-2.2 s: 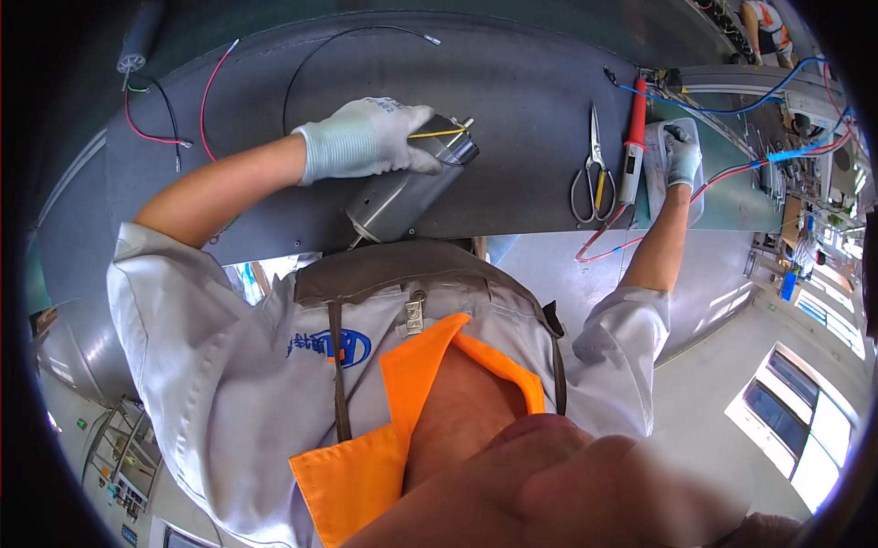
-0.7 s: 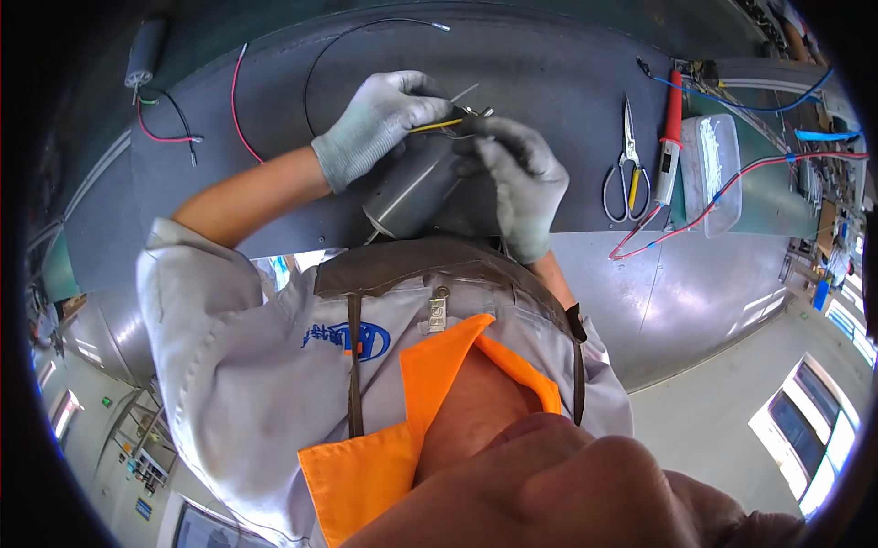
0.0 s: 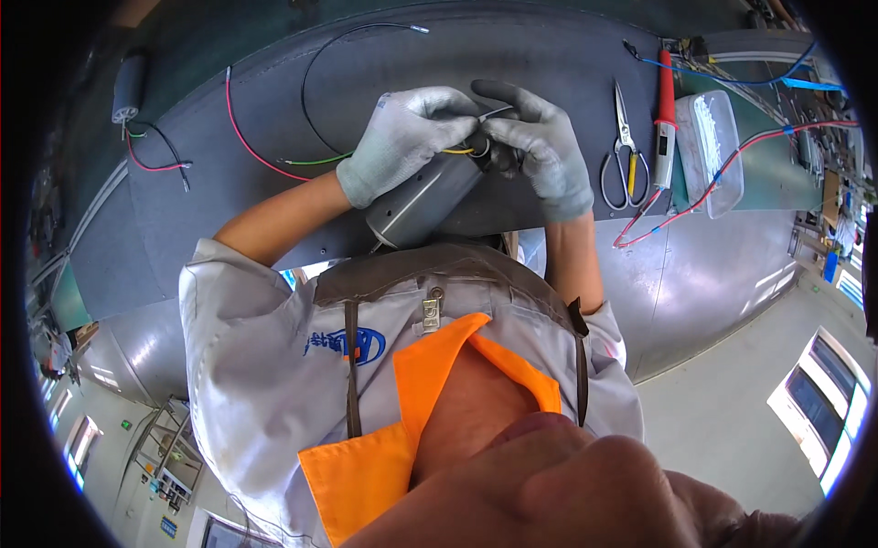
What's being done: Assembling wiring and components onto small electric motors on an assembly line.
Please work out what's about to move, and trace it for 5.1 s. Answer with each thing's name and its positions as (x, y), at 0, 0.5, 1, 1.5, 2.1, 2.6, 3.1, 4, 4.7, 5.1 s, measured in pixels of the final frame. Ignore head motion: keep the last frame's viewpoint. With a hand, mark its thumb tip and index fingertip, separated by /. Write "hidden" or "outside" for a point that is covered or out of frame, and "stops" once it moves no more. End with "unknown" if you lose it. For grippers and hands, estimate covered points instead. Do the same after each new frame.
grey electric motor with wires: (428, 189) (433, 187) (437, 192) (443, 196) (431, 212) (439, 207) (439, 207) (439, 207) (439, 207) (451, 187)
scissors with yellow grip: (624, 148) (624, 148) (624, 148) (624, 148) (624, 148) (622, 142) (585, 225) (545, 188) (563, 165) (526, 155)
white cable tie: (491, 114) (487, 118) (489, 132) (498, 115) (510, 186) (528, 112) (512, 111) (506, 106) hidden hidden
left hand: (467, 124)/(470, 120) (462, 125)/(463, 118) (476, 132)/(481, 117) (456, 143)/(461, 124) (462, 178)/(474, 168) (467, 172)/(481, 145) (512, 92)/(525, 111) (509, 69)/(528, 87) (378, 200)/(397, 128) (433, 231)/(423, 144)
right hand: (497, 121)/(491, 88) (521, 125)/(520, 89) (497, 130)/(495, 112) (531, 98)/(530, 94) (540, 152)/(524, 148) (612, 147)/(626, 132) (568, 247)/(597, 210) (545, 224)/(556, 172) (537, 199)/(550, 170) (526, 180)/(540, 147)

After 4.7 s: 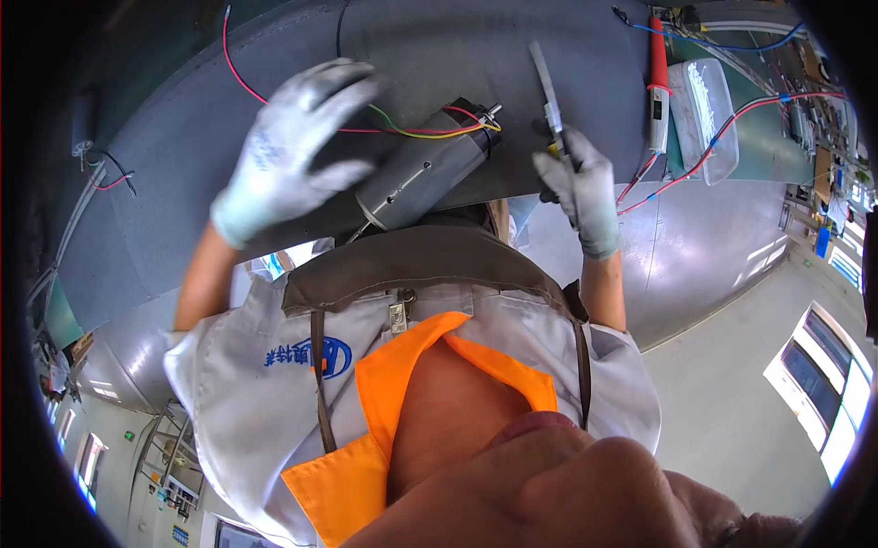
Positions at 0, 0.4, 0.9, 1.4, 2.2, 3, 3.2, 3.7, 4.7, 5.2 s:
grey electric motor with wires: (425, 167) (438, 152) outside outside stops
scissors with yellow grip: (556, 126) (515, 116) (598, 45) stops
blue test lead with black connector: (621, 16) (621, 16) (621, 16) (577, 40) (540, 77) (531, 75) (523, 80) (478, 64) (464, 94) (563, 78)
left hand: (359, 169)/(377, 90) (419, 202)/(406, 110) outside (377, 114)/(394, 115) (479, 2)/(507, 13) (489, 21)/(521, 26) (491, 31)/(522, 35) (435, 33)/(443, 39) (418, 58)/(453, 63) (209, 95)/(184, 79)
right hand: (529, 164)/(541, 134) (516, 144)/(529, 111) (623, 75)/(659, 59) (547, 46)/(550, 42) (553, 110)/(568, 42) (557, 101)/(540, 33) (555, 102)/(533, 31) (654, 107)/(673, 98) (640, 111)/(652, 83) (582, 100)/(587, 94)

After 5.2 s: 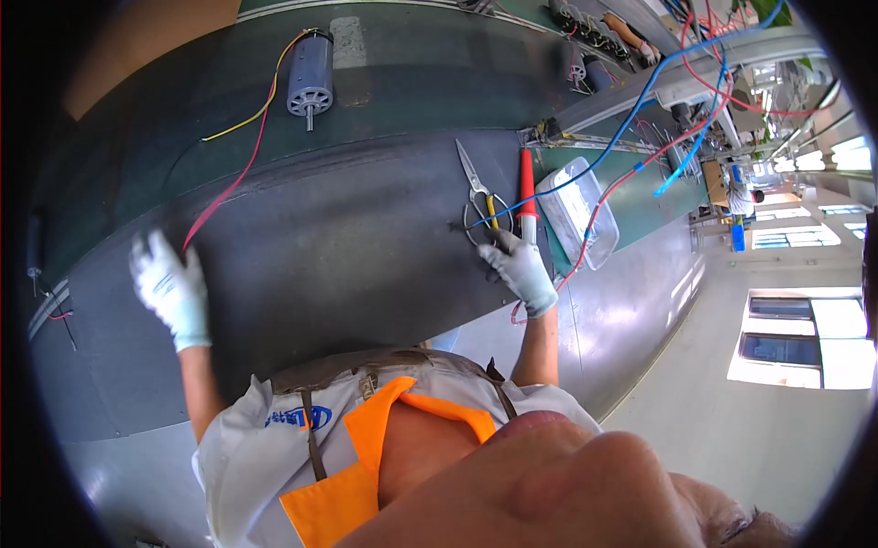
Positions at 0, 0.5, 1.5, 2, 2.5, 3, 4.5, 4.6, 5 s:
grey electric motor with wires: (573, 66) (573, 66) (513, 64) (325, 251) (318, 270) (308, 258) (342, 309) stops
blue test lead with black connector: (460, 227) hidden hidden hidden hidden hidden (509, 192) stops
left hand: (178, 250)/(157, 229) (428, 219)/(438, 188) (420, 191)/(421, 155) (299, 235)/(303, 228) (266, 275)/(274, 267) (285, 209)/(263, 229) (338, 264)/(320, 269) (337, 264)/(315, 274) (333, 254)/(311, 280)
right hand: (477, 242)/(480, 233) (513, 49)/(532, 44) (510, 80)/(525, 72) (367, 315)/(361, 256) (343, 223)/(330, 196) (266, 414)/(238, 393) (630, 186)/(634, 177) (635, 188)/(640, 179) (429, 269)/(418, 258)

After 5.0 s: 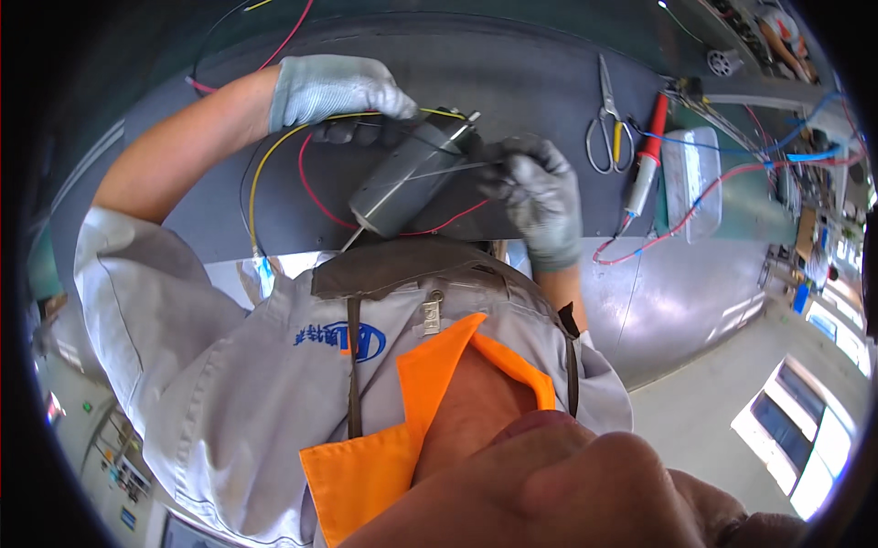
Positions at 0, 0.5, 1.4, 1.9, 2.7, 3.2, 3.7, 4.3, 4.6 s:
grey electric motor with wires: (412, 178) (401, 181) (418, 188) (423, 187) (410, 200) (414, 193) stops
scissors with yellow grip: (609, 116) (609, 116) (609, 116) (609, 116) (609, 116) (608, 114) (568, 214) (517, 181) (563, 175)
white cable tie: (450, 170) (421, 106) (487, 118) (478, 128) (474, 154) (505, 85) (468, 90) (454, 83) hidden
left hand: (418, 113)/(384, 136) (408, 113)/(406, 130) (467, 124)/(470, 118) (440, 129)/(449, 108) (423, 155)/(422, 148) (451, 133)/(458, 110) (476, 66)/(489, 91) (449, 55)/(466, 75) (242, 244)/(282, 199)
right hand: (527, 162)/(517, 147) (446, 172)/(444, 150) (479, 125)/(466, 104) (510, 122)/(509, 127) (502, 120)/(500, 135) (603, 133)/(617, 115) (568, 242)/(586, 207) (518, 208)/(535, 161) (567, 190)/(574, 156)

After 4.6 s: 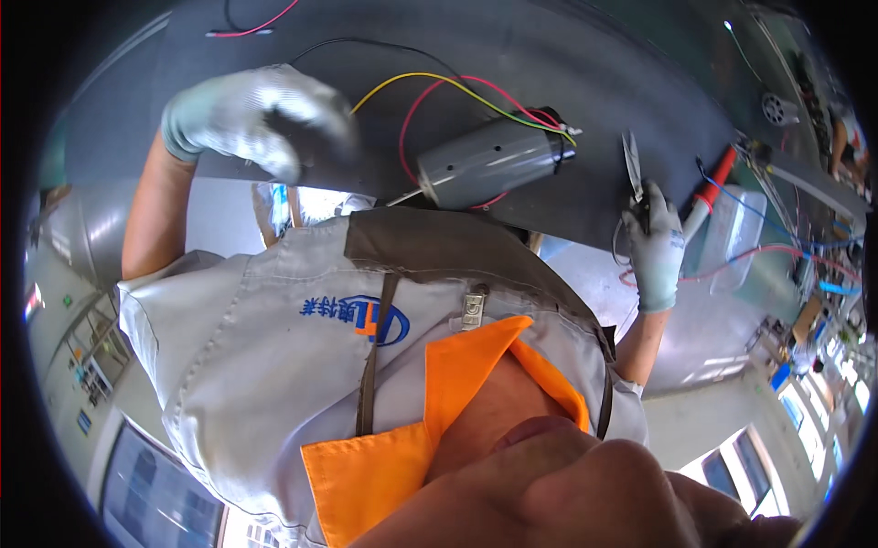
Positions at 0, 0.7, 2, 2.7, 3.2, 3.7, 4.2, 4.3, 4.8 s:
grey electric motor with wires: (491, 160) outside hidden hidden outside stops
grey electric motor with wires: (779, 110) (779, 110) (779, 110) (779, 110) (779, 110) (779, 110) (779, 110) (779, 110) (758, 70)
red and white test probe: (708, 195) (708, 195) (708, 195) (708, 195) (646, 65) (625, 44) (708, 163) stops
blue test lead with black connector: (701, 167) (701, 167) (602, 108) (557, 89) (536, 88) (536, 92) (555, 95) (615, 118) hidden
left hand: (298, 163)/(355, 125) outside (582, 45)/(591, 54) (545, 44)/(565, 59) (514, 45)/(539, 57) (516, 51)/(537, 62) (540, 51)/(544, 65) outside (576, 198)/(609, 187)
right hand: (626, 206)/(643, 177) (522, 11)/outside (627, 137)/(625, 93) (644, 179)/(689, 158) (650, 102)/(668, 79) (649, 71)/(661, 55) (611, 160)/(600, 136) (660, 162)/(652, 149) (740, 68)/(764, 79)

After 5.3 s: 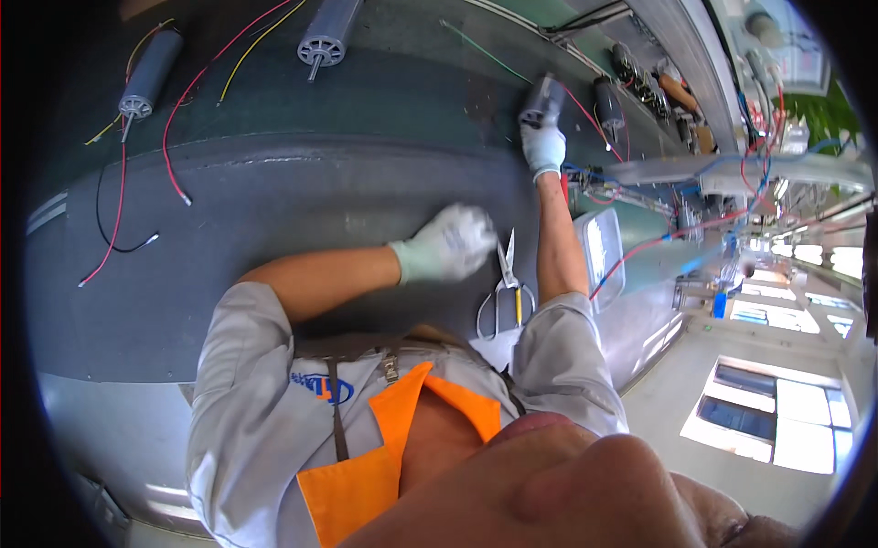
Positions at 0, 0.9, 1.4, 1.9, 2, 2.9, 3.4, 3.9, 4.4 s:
grey electric motor with wires: (543, 103) (352, 344) (350, 344) (343, 316) (342, 307) (362, 300) (352, 302) (352, 326) (347, 317)
scissors with yellow grip: (508, 285) (508, 285) (508, 285) (522, 297) (524, 281) stops
white cable tie: hidden hidden hidden hidden hidden hidden hidden (339, 275) (358, 231)
left hand: (485, 254)/(498, 239) (372, 252)/(375, 227) (363, 260)/(313, 282) (326, 240)/(299, 248) (324, 237)/(299, 241) (317, 257)/(309, 243) (298, 261)/(287, 250) (332, 261)/(289, 284) (345, 243)/(345, 237)
right hand: (550, 130)/(572, 113) (438, 273)/(444, 254) (233, 412)/(226, 393) (501, 260)/(511, 245) (538, 255)/(546, 247) (596, 236)/(600, 234) (665, 286)/(666, 276) (363, 306)/(348, 287) (374, 265)/(381, 231)

